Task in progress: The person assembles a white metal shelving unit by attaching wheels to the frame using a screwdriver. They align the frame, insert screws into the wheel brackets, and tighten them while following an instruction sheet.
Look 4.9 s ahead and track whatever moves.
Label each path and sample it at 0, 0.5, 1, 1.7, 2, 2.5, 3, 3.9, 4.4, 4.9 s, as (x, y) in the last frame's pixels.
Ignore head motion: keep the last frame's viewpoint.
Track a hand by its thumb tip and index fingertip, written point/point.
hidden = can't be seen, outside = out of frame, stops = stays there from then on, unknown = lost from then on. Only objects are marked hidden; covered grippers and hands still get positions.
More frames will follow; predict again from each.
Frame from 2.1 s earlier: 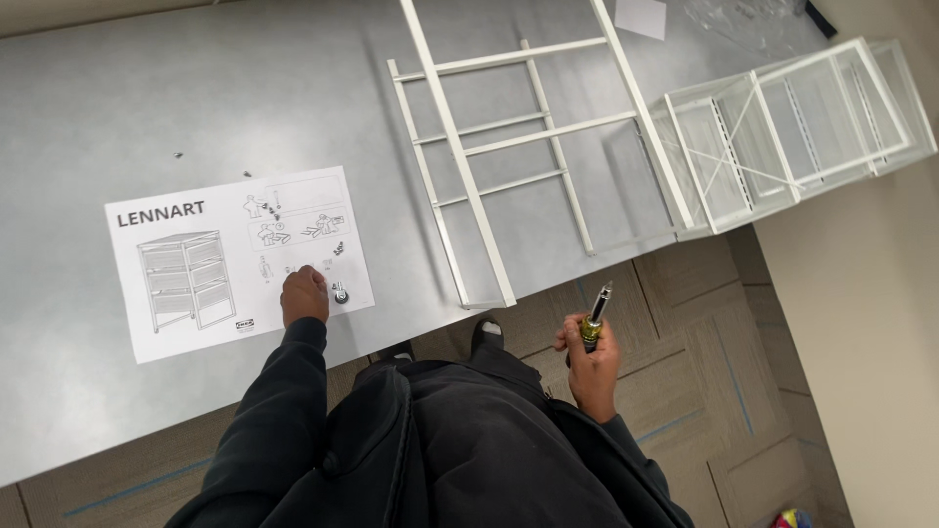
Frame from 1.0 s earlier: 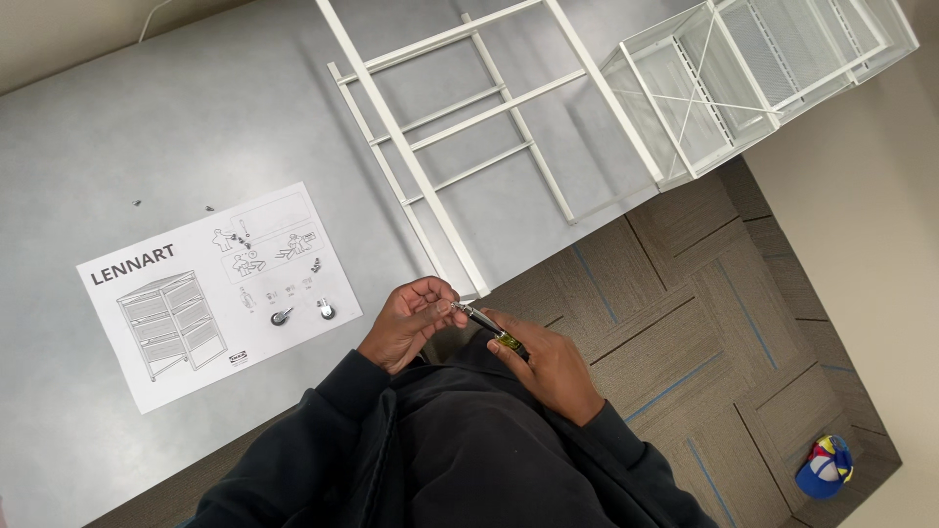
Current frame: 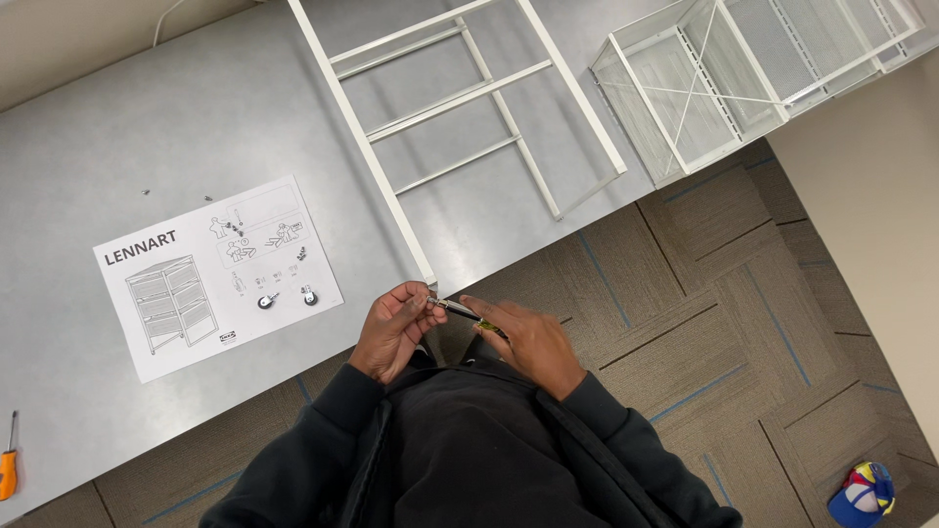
yellow and black screwdriver: (481, 323) (481, 329) (474, 335) (466, 333) (459, 331) stops
small metal screw: (431, 301) (431, 307) (436, 304) (436, 288) (432, 284) (423, 277) stops
left hand: (425, 296)/(429, 296) (429, 305)/(428, 304) (434, 300)/(440, 299) (441, 291)/(450, 289) (434, 285)/(446, 284) (406, 265)/(412, 265) (429, 258)/(424, 229) stops
right hand: (476, 330)/(461, 300) (471, 342)/(462, 317) (461, 345)/(461, 323) (453, 342)/(450, 330) (449, 343)/(454, 337) (448, 336)/(453, 337) (445, 350)/(464, 340) (471, 344)/(457, 346) (461, 353)/(473, 344) (450, 362)/(463, 352)

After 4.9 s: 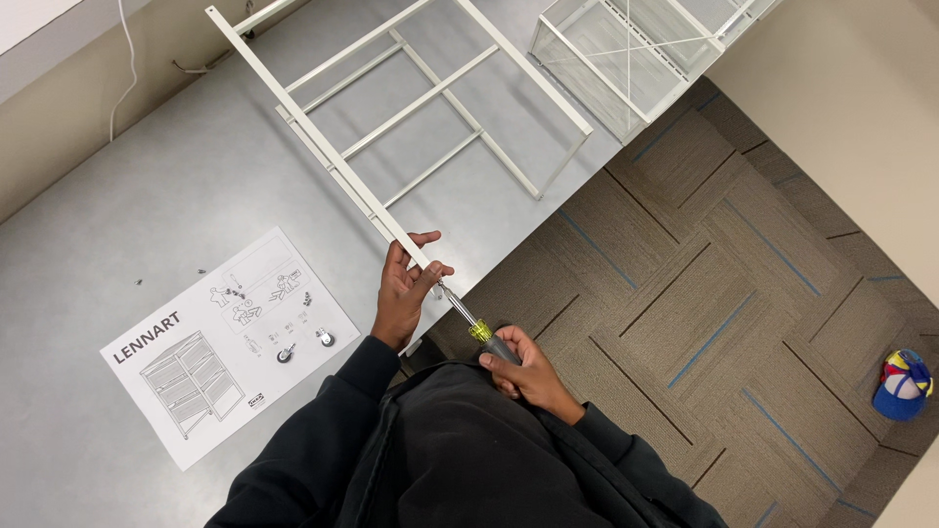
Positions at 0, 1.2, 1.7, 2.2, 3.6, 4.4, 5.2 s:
right hand: (484, 359)/(493, 347) (484, 354)/(504, 332) (508, 330)/(486, 361) (508, 333)/(491, 361) (503, 332)/(488, 375) (509, 331)/(497, 346) (487, 359)/(517, 335)

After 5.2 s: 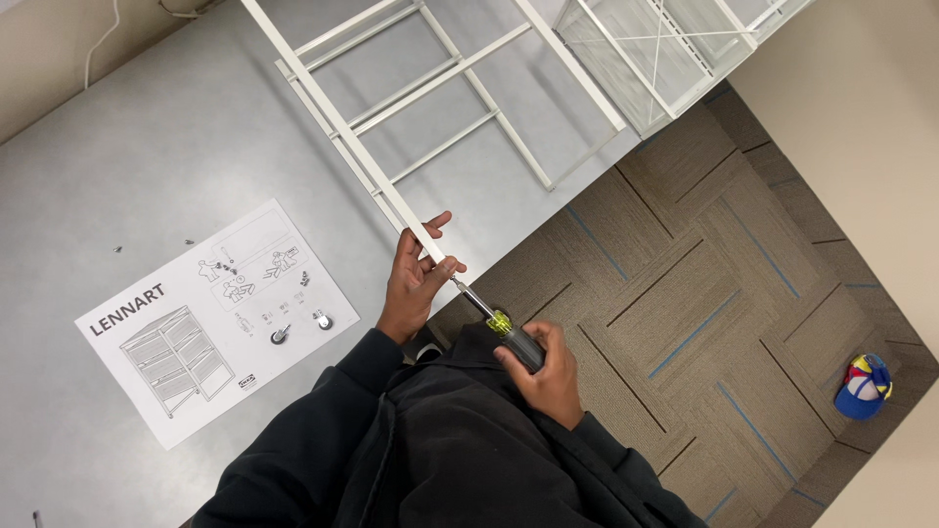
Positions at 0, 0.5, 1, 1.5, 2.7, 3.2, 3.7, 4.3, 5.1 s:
yellow and black screwdriver: (497, 321) (491, 325) (489, 325) (496, 319) (496, 321) (493, 328) (509, 333) (522, 333) (546, 318)
left hand: (453, 259)/(437, 237) (451, 256)/(437, 235) (452, 257)/(438, 235) (451, 256)/(435, 236) (450, 258)/(436, 238) (453, 259)/(440, 239) (325, 290)/(312, 283) (313, 290)/(309, 287) (280, 269)/(280, 255)
right hand: (494, 354)/(526, 331) (519, 320)/(495, 355) (515, 329)/(490, 364) (500, 345)/(518, 331) (490, 345)/(517, 330) (513, 320)/(497, 358) (519, 340)/(519, 362) (529, 344)/(530, 357) (553, 332)/(550, 344)

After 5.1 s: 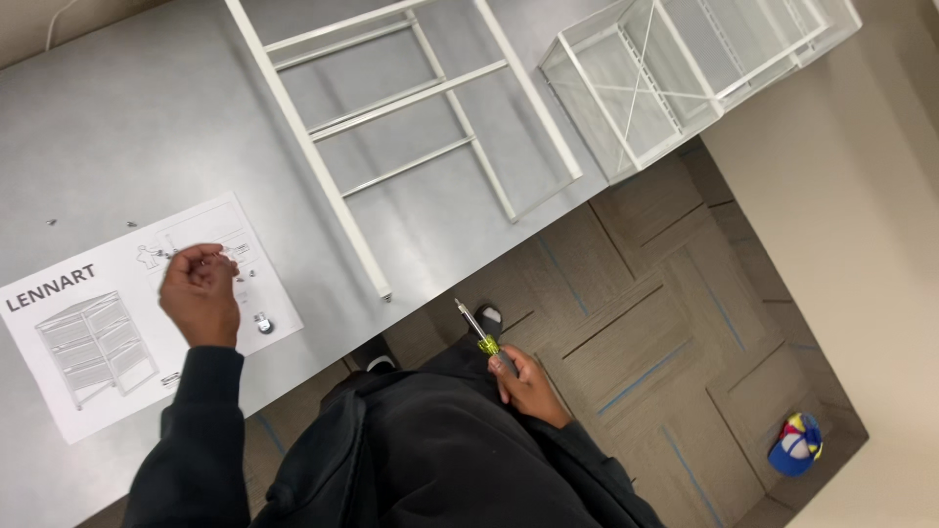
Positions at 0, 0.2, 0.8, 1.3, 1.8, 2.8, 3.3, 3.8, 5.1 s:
yellow and black screwdriver: (487, 345) (512, 320) (599, 283) (616, 254) (608, 247) (620, 251) (586, 252) (587, 243) (580, 240)
small metal screw: hidden (332, 251) (600, 235) (600, 208) (581, 207) (577, 219) (564, 206) (568, 193) (575, 182)
left hand: (218, 264)/(219, 249) (312, 233)/(298, 225) (574, 235)/(571, 231) (576, 206)/(573, 205) (565, 210)/(560, 210) (561, 215)/(558, 216) (549, 210)/(551, 205) (557, 197)/(561, 194) (569, 155)/(552, 138)
right hand: (491, 361)/(489, 372) (518, 336)/(513, 338) (604, 298)/(597, 294) (623, 265)/(616, 276) (612, 259)/(613, 252) (622, 267)/(621, 258) (595, 261)/(580, 261) (596, 251)/(577, 251) (578, 266)/(591, 252)

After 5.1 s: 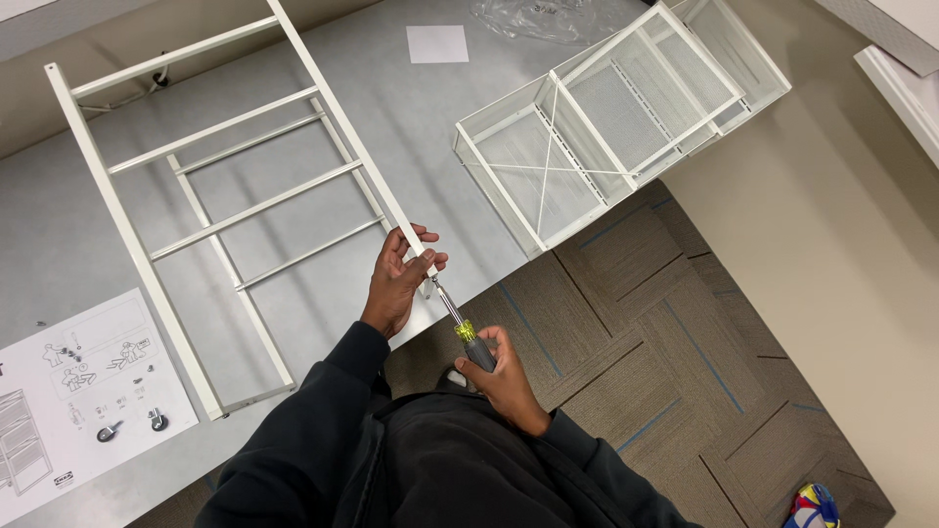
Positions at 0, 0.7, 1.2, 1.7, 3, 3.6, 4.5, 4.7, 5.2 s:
right hand: (457, 360)/(479, 341) (475, 347)/(474, 352) (479, 340)/(449, 360) (472, 356)/(473, 355) (481, 358)/(482, 353) (489, 341)/(465, 369) (468, 353)/(488, 335) (487, 339)/(462, 361) (476, 348)/(496, 330)

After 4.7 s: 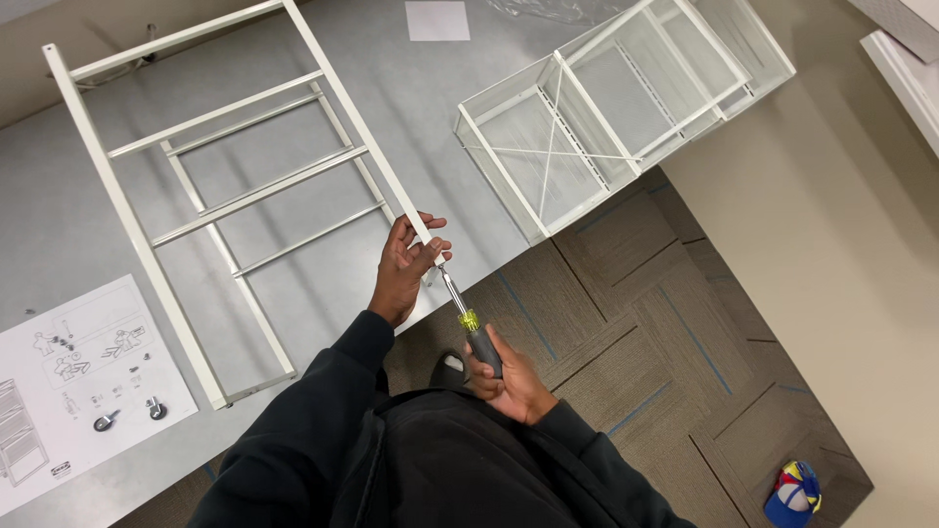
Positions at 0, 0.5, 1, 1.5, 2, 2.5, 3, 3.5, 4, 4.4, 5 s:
yellow and black screwdriver: (468, 320) (479, 312) (470, 318) (461, 313) (461, 308) (464, 310) (459, 313) (459, 360) (427, 381) (367, 364) (231, 328)
left hand: (439, 240)/(428, 219) (439, 239)/(428, 218) (438, 241)/(428, 219) (432, 234)/(422, 214) (428, 231)/(418, 212) (427, 233)/(419, 214) (425, 235)/(416, 216) (339, 383)/(334, 374) (313, 430)/(306, 424) (290, 419)/(291, 418) (252, 409)/(256, 407)
right hand: (492, 326)/(466, 347) (481, 335)/(500, 317) (462, 345)/(485, 321) (487, 320)/(456, 329) (474, 320)/(466, 311) (461, 326)/(470, 302) (463, 326)/(450, 319) (458, 376)/(464, 370) (422, 395)/(428, 396) (356, 374)/(363, 389) (205, 356)/(226, 353)

